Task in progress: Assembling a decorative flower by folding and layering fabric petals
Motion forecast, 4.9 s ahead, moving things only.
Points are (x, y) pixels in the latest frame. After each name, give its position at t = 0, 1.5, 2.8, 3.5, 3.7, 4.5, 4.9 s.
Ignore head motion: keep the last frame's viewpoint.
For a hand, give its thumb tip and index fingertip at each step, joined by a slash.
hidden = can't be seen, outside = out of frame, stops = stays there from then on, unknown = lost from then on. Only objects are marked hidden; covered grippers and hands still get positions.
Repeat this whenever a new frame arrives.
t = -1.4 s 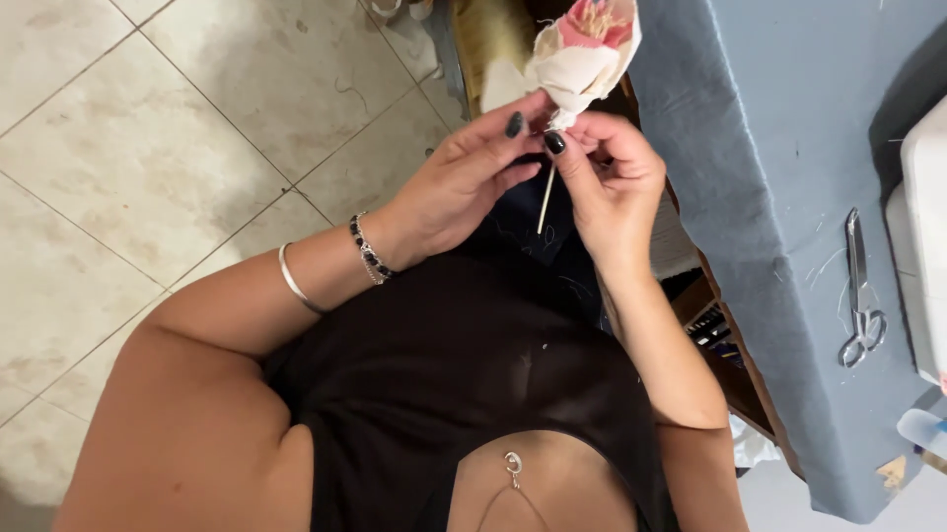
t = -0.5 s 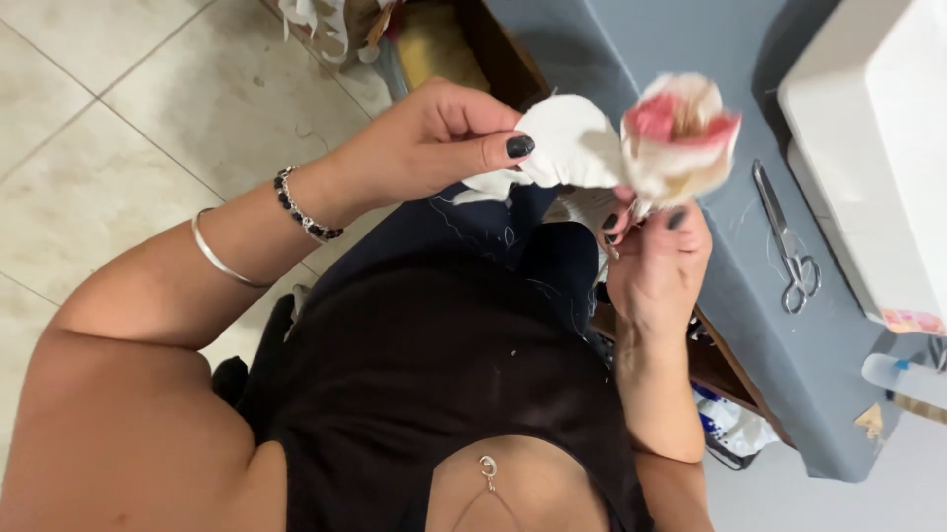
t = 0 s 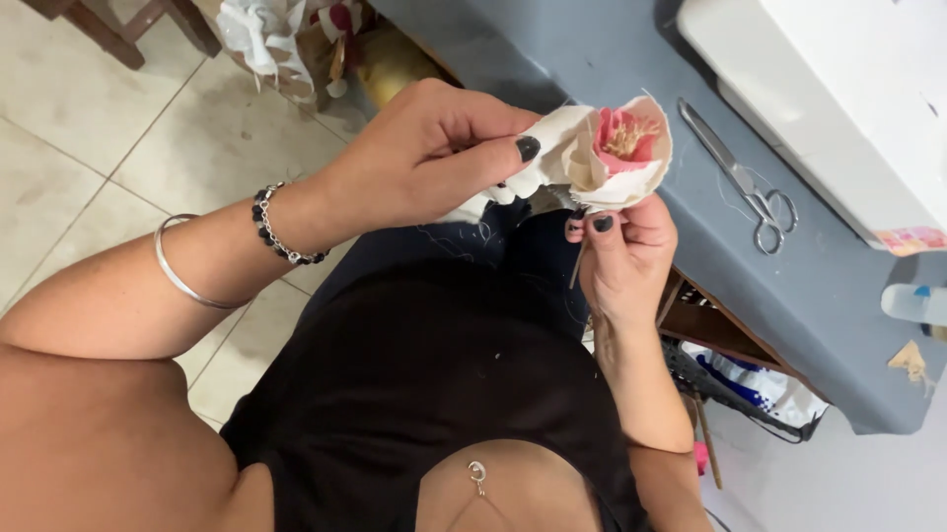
pink and cream fabric flower on a wooden stick: (618, 160) (716, 232) (726, 187) (700, 153) (693, 142) (696, 76) (682, 78)
left hand: (519, 150)/(471, 180) (607, 177)/(651, 185) (653, 222)/(659, 194) (645, 205)/(657, 186) (645, 205)/(653, 185) (662, 146)/(658, 123) (639, 147)/(641, 120)
right hand: (602, 220)/(603, 204) (641, 239)/(649, 216) (651, 204)/(664, 181) (627, 193)/(650, 160) (624, 197)/(654, 152) (685, 196)/(711, 192) (683, 204)/(667, 213)

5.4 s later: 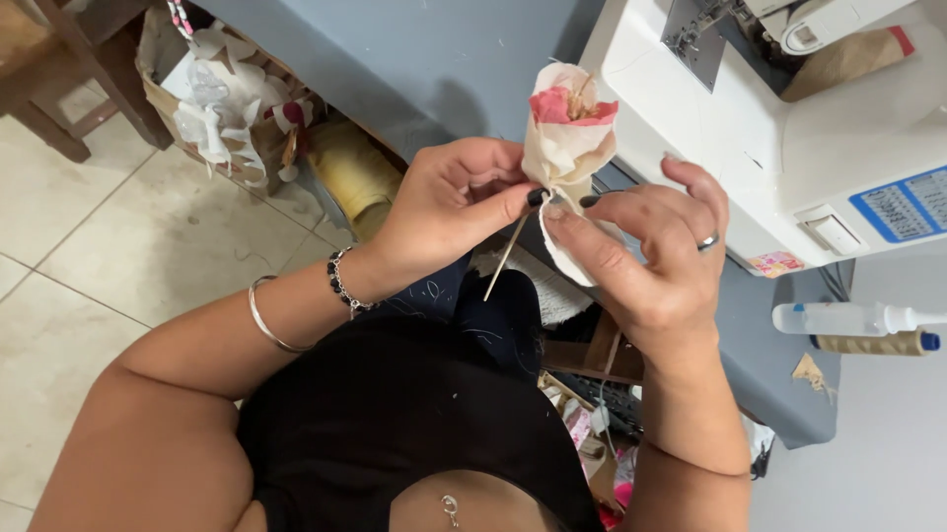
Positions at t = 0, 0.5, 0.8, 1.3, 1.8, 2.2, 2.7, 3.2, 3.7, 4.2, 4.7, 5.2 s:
pink and cream fabric flower on a wooden stick: (568, 139) (567, 135) (574, 140) (578, 148) (571, 139) (568, 133) (476, 187) (467, 253) (488, 218) (500, 231) (481, 260) (476, 288)
left hand: (539, 193)/(554, 170) (538, 194)/(545, 175) (545, 200)/(557, 177) (539, 206)/(549, 184) (531, 207)/(546, 177) (522, 196)/(545, 170) (469, 218)/(464, 220) (467, 244)/(469, 248) (475, 237)/(469, 238) (474, 246)/(494, 233) (459, 265)/(481, 264) (460, 271)/(477, 273)
right hand: (566, 204)/(563, 215) (569, 217)/(604, 199) (568, 204)/(556, 203) (579, 206)/(636, 191) (564, 192)/(637, 164) (568, 181)/(655, 164) (585, 241)/(572, 220) (535, 254)/(531, 241) (551, 268)/(645, 191) (548, 283)/(531, 267) (547, 274)/(549, 265) (542, 278)/(528, 269)

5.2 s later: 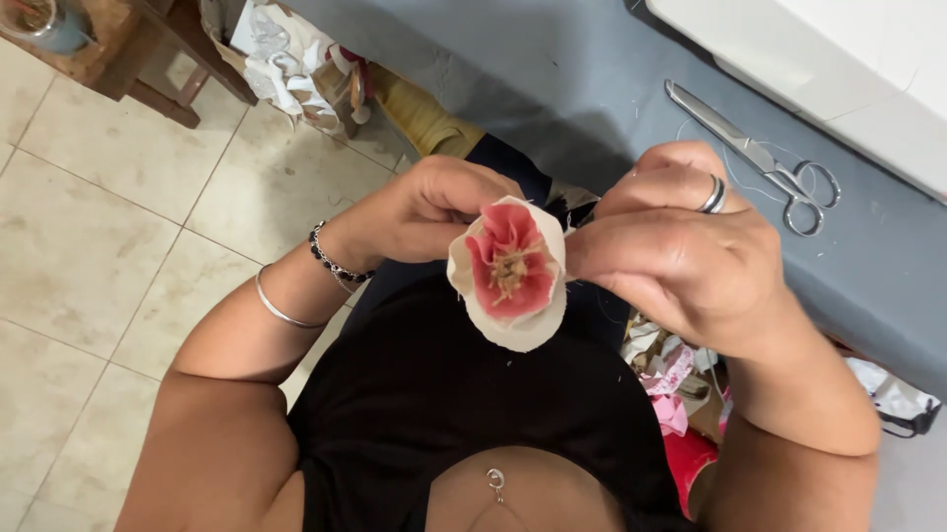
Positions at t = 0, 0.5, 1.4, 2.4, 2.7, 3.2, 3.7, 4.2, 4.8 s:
pink and cream fabric flower on a wooden stick: (509, 273) (509, 286) (540, 281) (529, 247) (534, 249) (542, 237) (565, 271) (549, 275) (554, 265)
left hand: (491, 251)/(520, 244) (500, 256)/(526, 251) (505, 233)/(522, 243) (503, 223)/(519, 214) (509, 227)/(528, 213) (505, 218)/(516, 183) (516, 249)/(534, 241) (516, 265)/(529, 253) (522, 258)/(538, 253)
right hand: (588, 267)/(569, 253) (581, 248)/(604, 241) (559, 252)/(558, 231) (566, 206)/(546, 201) (561, 204)/(539, 201) (562, 196)/(544, 180) (598, 239)/(593, 227) (552, 228)/(539, 213) (541, 210)/(529, 217)

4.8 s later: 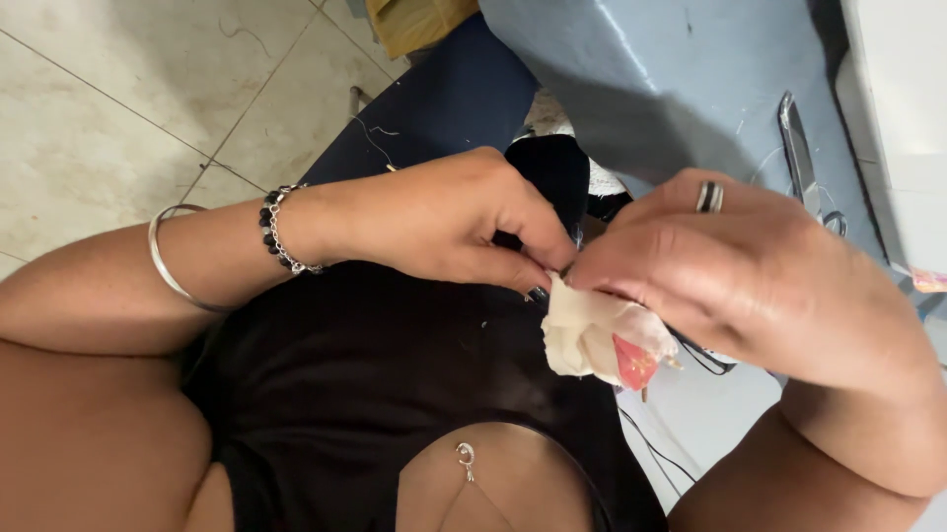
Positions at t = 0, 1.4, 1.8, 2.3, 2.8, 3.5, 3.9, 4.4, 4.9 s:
pink and cream fabric flower on a wooden stick: (601, 334) (525, 297) (534, 270) (530, 281) (515, 345) (511, 345) (518, 330) (532, 300) (577, 325)
left hand: (549, 296)/(568, 291) (501, 284)/(516, 265) (508, 265)/(534, 227) (502, 274)/(529, 240) (497, 283)/(533, 289) (482, 287)/(527, 282) (494, 279)/(535, 268) (499, 259)/(524, 251) (520, 281)/(544, 265)
right hand: (619, 280)/(588, 269) (564, 325)/(572, 295) (586, 289)/(592, 285) (584, 293)/(604, 266) (574, 323)/(578, 307) (539, 328)/(557, 300) (564, 301)/(564, 293) (593, 280)/(592, 267) (656, 302)/(581, 275)

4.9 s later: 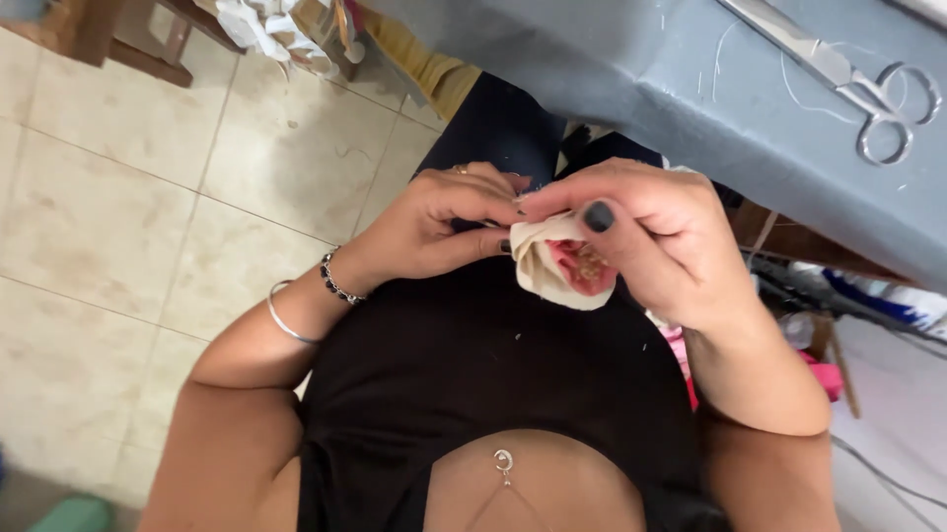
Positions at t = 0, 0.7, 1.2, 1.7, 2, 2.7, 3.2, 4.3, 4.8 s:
pink and cream fabric flower on a wooden stick: (562, 263) (575, 131) (573, 114) (591, 165) (582, 172) (559, 180) (468, 242) (537, 280) (526, 300)
left hand: (513, 243)/(534, 222) (520, 192)/(526, 146) (528, 189)/(530, 146) (540, 203)/(532, 173) (542, 207)/(532, 196) (522, 214)/(508, 200) (472, 240)/(485, 214) (488, 257)/(512, 240) (471, 286)/(500, 277)
right hand: (589, 202)/(531, 207) (557, 208)/(598, 170) (581, 192)/(608, 159) (572, 203)/(592, 179) (561, 202)/(582, 180) (547, 233)/(559, 227) (521, 303)/(509, 278) (586, 241)/(575, 205) (567, 226)/(575, 221)

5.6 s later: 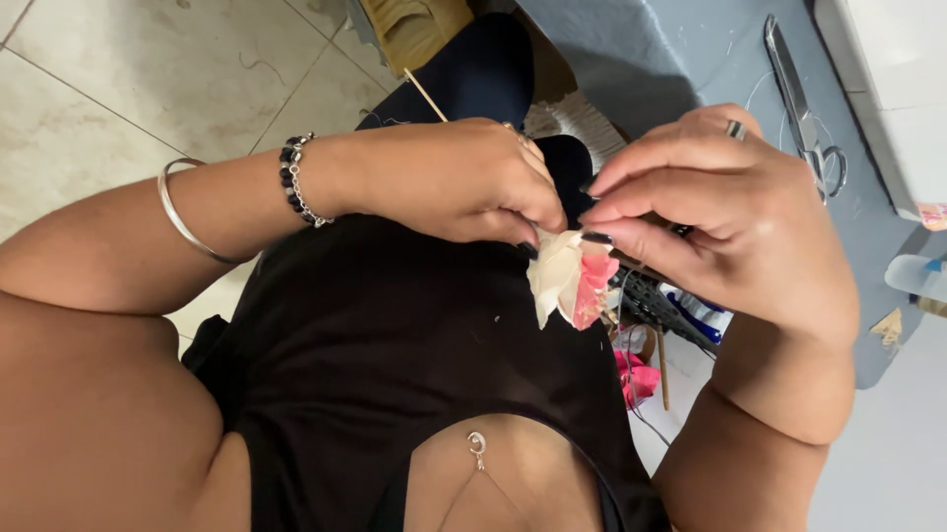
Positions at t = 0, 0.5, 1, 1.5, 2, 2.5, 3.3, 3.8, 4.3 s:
pink and cream fabric flower on a wooden stick: (570, 278) (638, 183) (647, 180) (635, 189) (603, 208) (612, 190) (640, 178) (637, 94) (621, 172)
left hand: (538, 248)/(540, 240) (571, 181)/(573, 171) (573, 180)/(578, 177) (573, 193)/(577, 177) (565, 194)/(552, 192) (571, 190)/(568, 180) (583, 194)/(586, 180) (601, 153)/(581, 148) (591, 202)/(592, 177)
right hand: (594, 225)/(593, 218) (584, 251)/(648, 243) (597, 240)/(595, 247) (602, 265)/(599, 260) (589, 255)/(571, 252) (607, 263)/(598, 256) (601, 233)/(601, 229) (604, 167)/(621, 162) (606, 199)/(628, 190)

